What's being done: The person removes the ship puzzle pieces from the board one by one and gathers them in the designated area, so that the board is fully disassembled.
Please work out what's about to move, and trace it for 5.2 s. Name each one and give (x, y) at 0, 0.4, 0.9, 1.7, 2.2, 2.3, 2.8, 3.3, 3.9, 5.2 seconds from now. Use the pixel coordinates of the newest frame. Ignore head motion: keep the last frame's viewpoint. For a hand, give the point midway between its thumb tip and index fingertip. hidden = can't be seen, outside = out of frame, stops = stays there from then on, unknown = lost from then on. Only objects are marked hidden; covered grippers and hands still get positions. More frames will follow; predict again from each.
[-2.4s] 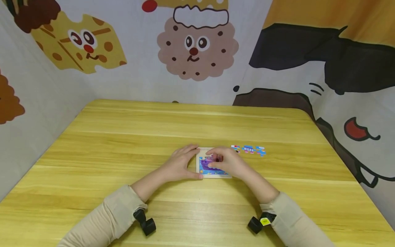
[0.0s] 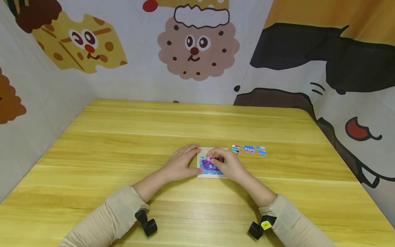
blue and purple ship-bow puzzle piece: (206, 161) (205, 161) (206, 161) (223, 159) (236, 157) (237, 158) (238, 159) (238, 160) (237, 160) hidden
right hand: (210, 160) (210, 160) (211, 159) (229, 157) (241, 156) (242, 156) (243, 158) (242, 158) (242, 158) (221, 161)

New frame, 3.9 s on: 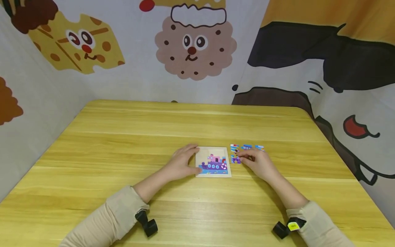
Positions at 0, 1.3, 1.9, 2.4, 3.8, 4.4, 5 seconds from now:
pink ship-cabin puzzle piece: (213, 161) (213, 161) (213, 161) (213, 160) (212, 159) (214, 159) (222, 158)
right hand: (240, 157) (220, 161) (215, 160) (214, 160) (214, 159) (215, 158) (226, 157)

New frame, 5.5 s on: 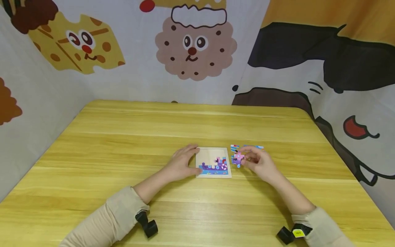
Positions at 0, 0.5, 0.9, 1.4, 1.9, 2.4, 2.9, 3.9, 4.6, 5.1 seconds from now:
pink ship-cabin puzzle piece: (238, 159) (249, 159) stops
right hand: (242, 158) (252, 157) (253, 158) (251, 159) (251, 159) (248, 157) (236, 160) (225, 164) stops

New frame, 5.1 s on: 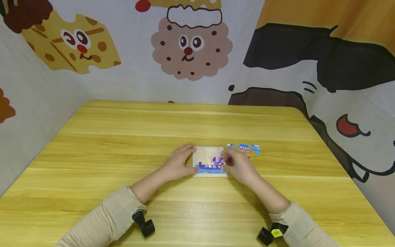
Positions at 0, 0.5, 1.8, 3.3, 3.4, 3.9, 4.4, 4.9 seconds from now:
red and purple ship-stern puzzle piece: (218, 161) (219, 160) (219, 160) (259, 157) (260, 157) (259, 159) stops
right hand: (222, 163) (222, 163) (224, 161) (264, 155) stops

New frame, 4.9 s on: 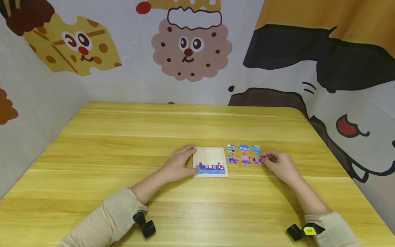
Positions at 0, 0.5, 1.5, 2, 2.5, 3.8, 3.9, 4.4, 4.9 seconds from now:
right hand: (264, 159) (254, 156) (218, 163) (207, 168) stops

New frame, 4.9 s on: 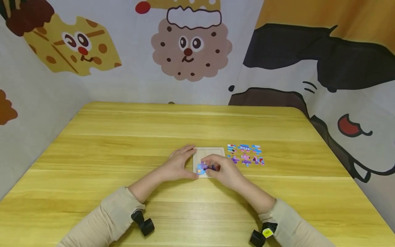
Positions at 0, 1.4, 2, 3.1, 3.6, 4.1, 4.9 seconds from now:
blue sea corner puzzle piece: (202, 169) (225, 169) (236, 174) (235, 173) (235, 173) (232, 175) hidden
right hand: (204, 167) (228, 166) (239, 171) (236, 170) (236, 167) (225, 168) (213, 169)

